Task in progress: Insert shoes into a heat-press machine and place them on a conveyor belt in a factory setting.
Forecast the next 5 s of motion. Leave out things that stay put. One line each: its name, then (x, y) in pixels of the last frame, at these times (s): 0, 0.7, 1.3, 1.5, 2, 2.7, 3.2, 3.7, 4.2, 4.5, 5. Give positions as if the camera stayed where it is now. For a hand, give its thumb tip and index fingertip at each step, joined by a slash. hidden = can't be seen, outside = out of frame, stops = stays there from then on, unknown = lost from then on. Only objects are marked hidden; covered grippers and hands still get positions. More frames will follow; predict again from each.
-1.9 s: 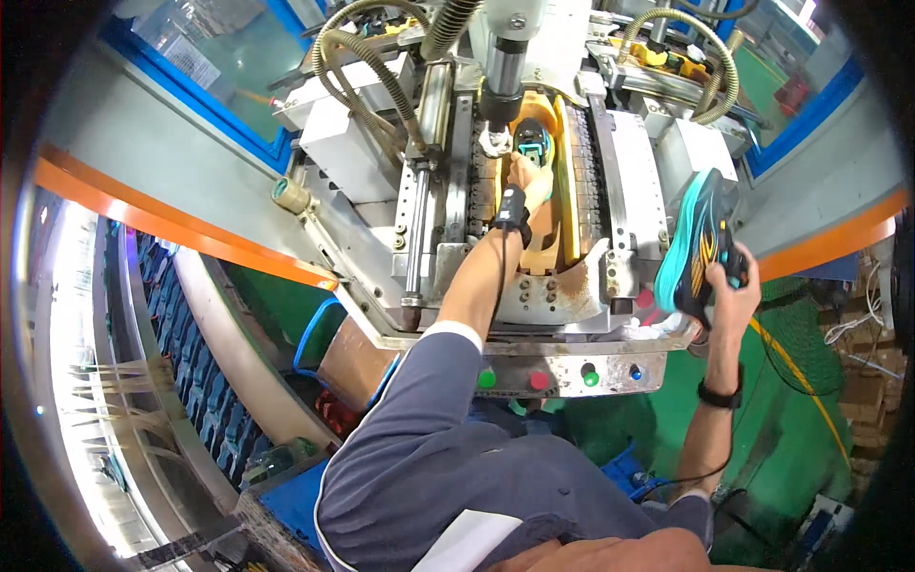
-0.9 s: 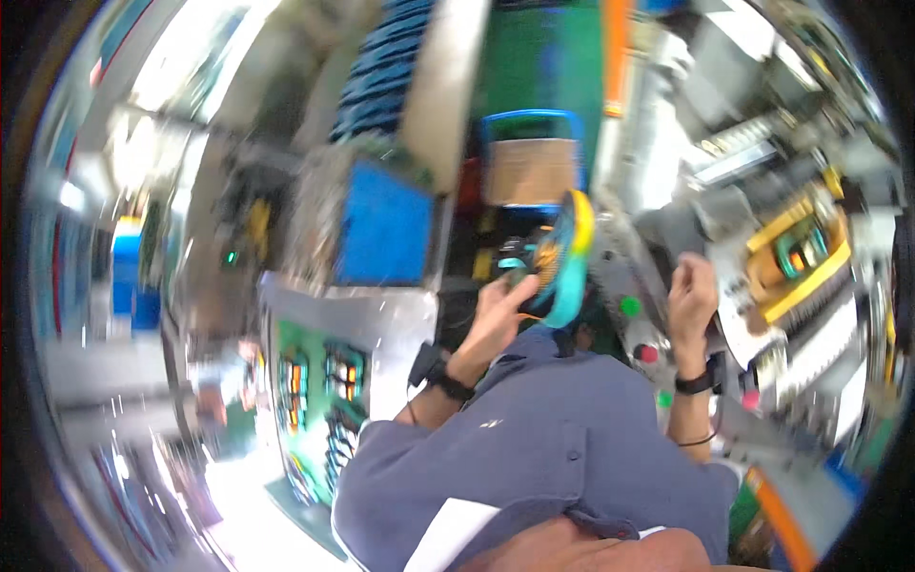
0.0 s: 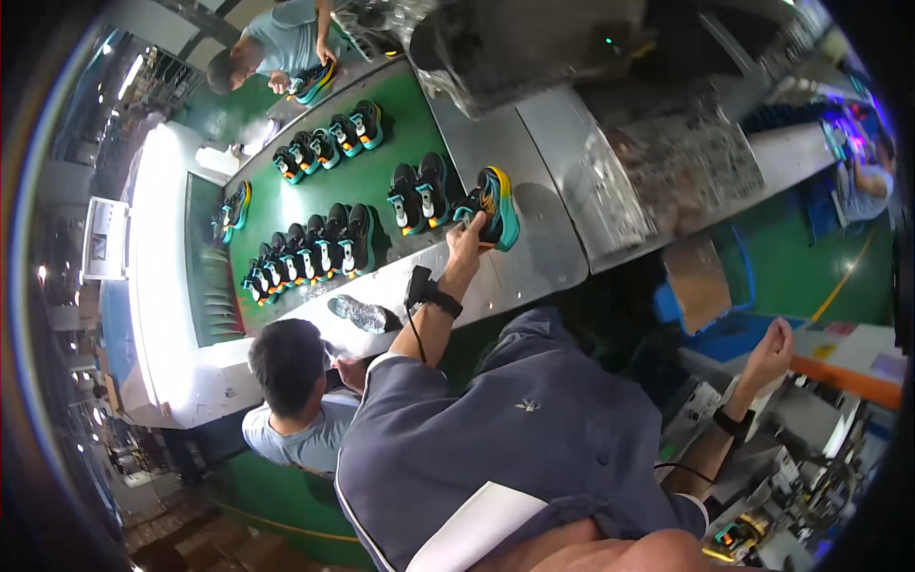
black sneaker with teal and yellow sole: (490, 209) (386, 97) (371, 129) stops
black sneaker with teal and yellow sole: hidden hidden outside outside outside outside outside outside hidden (763, 136) (704, 158)
left hand: (483, 213)/(483, 216) (412, 115)/(401, 119) (597, 208)/(613, 219) (689, 174)/(698, 168) (757, 133)/(747, 80) outside outside outside unknown
right hand: (775, 329)/(779, 324) (807, 217)/(804, 214) (755, 157)/(753, 162) (741, 161)/(741, 143) (741, 148)/(747, 142) (736, 157)/(744, 148) (735, 160)/(743, 152) (731, 160)/(741, 154) (726, 152)/(744, 143) (736, 183)/(757, 130) (725, 173)/(743, 110)

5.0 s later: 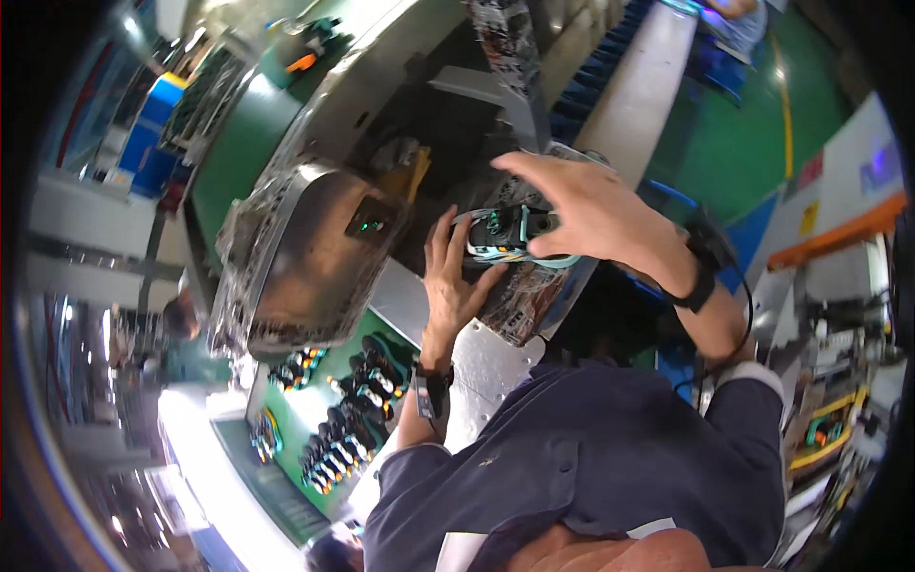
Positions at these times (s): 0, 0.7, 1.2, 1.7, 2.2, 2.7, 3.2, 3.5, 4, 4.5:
black sneaker with teal and yellow sole: (825, 429) (825, 429) (825, 429) (829, 428) (818, 450) (768, 370) (682, 418) (601, 412) (419, 362) (312, 316)
black sneaker with teal and yellow sole: (518, 236) (528, 234) (794, 419) (770, 538) (816, 482) (816, 422) (820, 429) stops
left hand: (500, 264)/(469, 216) (512, 279)/(443, 216) (782, 432)/(792, 407) (817, 446)/(828, 409) (812, 443)/(811, 432) (730, 385)/(731, 359) (655, 421)/(648, 405) (585, 412)/(581, 402) (430, 361)/(432, 360) (336, 306)/(325, 309)
right hand: (542, 238)/(513, 159) (552, 247)/(565, 202) (786, 452)/(805, 441) (760, 549)/(766, 554) (827, 482)/(825, 491) (823, 417)/(827, 431) (715, 395)/(716, 391) (727, 381)/(731, 373) (579, 77)/(578, 54) (202, 129)/(225, 115)

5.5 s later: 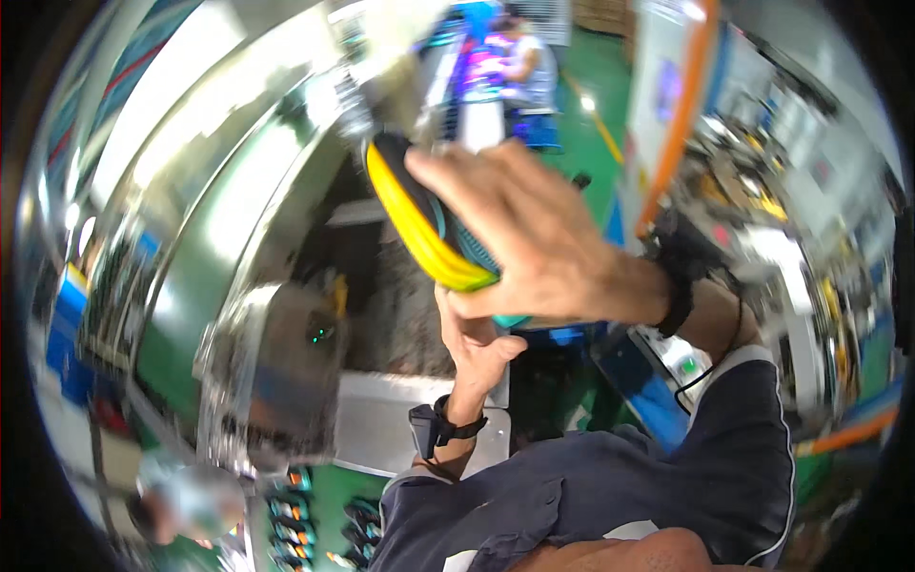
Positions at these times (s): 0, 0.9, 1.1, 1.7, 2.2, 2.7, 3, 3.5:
black sneaker with teal and yellow sole: (772, 289) (772, 289) (774, 286) (748, 298) (652, 326) (577, 417) (460, 463) (308, 481)
black sneaker with teal and yellow sole: (436, 222) (812, 378) (816, 392) (781, 294) (779, 280) (779, 280) (779, 280) hidden
left hand: (523, 332)/(465, 270) (788, 307)/(773, 295) (777, 306)/(764, 280) (737, 301)/(726, 292) (654, 352)/(640, 344) (574, 433)/(568, 430) (466, 471)/(462, 469) (314, 480)/(310, 480)
right hand: (452, 283)/(419, 161) (814, 386)/(825, 382) (820, 399)/(830, 398) (788, 286)/(795, 291) (756, 292)/(759, 288) (673, 342)/(671, 336) (622, 276)/(620, 268) (468, 228)/(473, 221)

